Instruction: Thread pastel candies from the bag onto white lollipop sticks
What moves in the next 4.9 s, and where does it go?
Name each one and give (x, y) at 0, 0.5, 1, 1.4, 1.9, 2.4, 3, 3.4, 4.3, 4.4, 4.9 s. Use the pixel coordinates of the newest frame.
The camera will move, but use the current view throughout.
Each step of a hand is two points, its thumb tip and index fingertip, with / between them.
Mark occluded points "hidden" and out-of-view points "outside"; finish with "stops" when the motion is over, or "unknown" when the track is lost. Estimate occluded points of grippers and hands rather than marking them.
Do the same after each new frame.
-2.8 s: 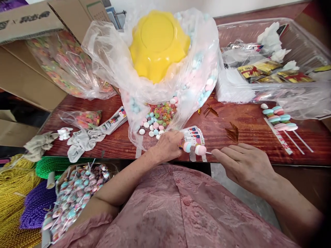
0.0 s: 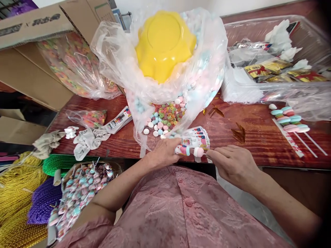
pastel candy skewer: (189, 151) (188, 153) (183, 152) (185, 150) (180, 151) (180, 150) (185, 156) (182, 157) (165, 134) (164, 133) (157, 143)
clear printed candy wrapper: (182, 150) (183, 153) (179, 153) (179, 150) (177, 151) (178, 151) (180, 154) (182, 157) (165, 135) (163, 134) (156, 148)
left hand: (182, 153)/(179, 151) (183, 158)/(181, 154) (186, 169)/(185, 155) (175, 150)/(175, 146) (180, 153)/(175, 150) (181, 153)/(176, 151) unknown
right hand: (215, 156)/(210, 161) (204, 154)/(203, 158) (201, 152)/(198, 156) (197, 151)/(204, 160) (192, 151)/(194, 157) (193, 149)/(190, 152) (199, 148)/(202, 153) (192, 158)/(193, 162) (167, 136)/(170, 131) (166, 135)/(169, 135) (163, 127)/(162, 129)

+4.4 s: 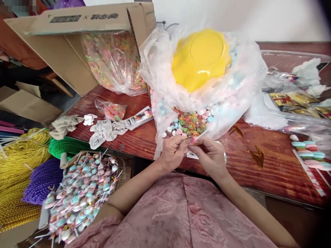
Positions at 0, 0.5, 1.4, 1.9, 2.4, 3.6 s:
pastel candy skewer: (191, 141) (181, 149) (179, 176) (202, 176) (193, 168) (186, 144)
clear printed candy wrapper: (190, 142) (180, 153) (178, 177) (201, 176) (191, 168) (186, 144)
gold twist tie: hidden hidden hidden hidden (254, 147) (188, 143)
left hand: (192, 139)/(190, 147) (191, 142)/(187, 145) (204, 173)/(193, 177) (219, 170)/(212, 175) (206, 162)/(199, 167) (185, 146)/(179, 156)
right hand: (193, 143)/(195, 144) (190, 135)/(188, 136) (203, 171)/(199, 173) (236, 153)/(236, 141) (259, 154)/(252, 155) (190, 149)/(188, 143)

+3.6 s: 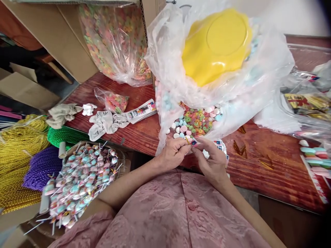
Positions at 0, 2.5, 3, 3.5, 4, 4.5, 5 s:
pastel candy skewer: (192, 143) hidden hidden (185, 131) (97, 148) hidden hidden
clear printed candy wrapper: (192, 143) hidden hidden (185, 130) (98, 147) hidden hidden

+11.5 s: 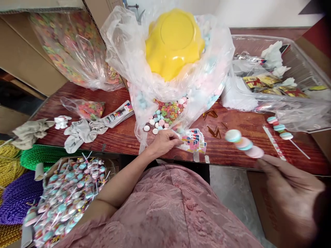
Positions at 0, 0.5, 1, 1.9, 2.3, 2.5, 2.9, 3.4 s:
pastel candy skewer: (245, 144) (207, 148) (204, 148) (199, 137) (194, 140) (190, 140) (184, 140) (181, 145)
clear printed candy wrapper: (187, 141) (188, 144) (190, 145) (186, 140) (184, 142) (181, 142) (178, 141) (175, 145)
left hand: (181, 142)/(178, 144) (183, 145)/(182, 149) (186, 141)/(183, 146) (173, 141)/(178, 135) (186, 146)/(184, 145) (183, 145)/(180, 144) (183, 148)/(177, 143) (185, 156)/(176, 151)
right hand: (258, 162)/(262, 154) (237, 158)/(227, 154) (235, 156)/(222, 154) (224, 136)/(219, 137) (218, 138)/(210, 139) (210, 137)/(206, 140) (208, 141)/(202, 145) (204, 147)/(197, 148)

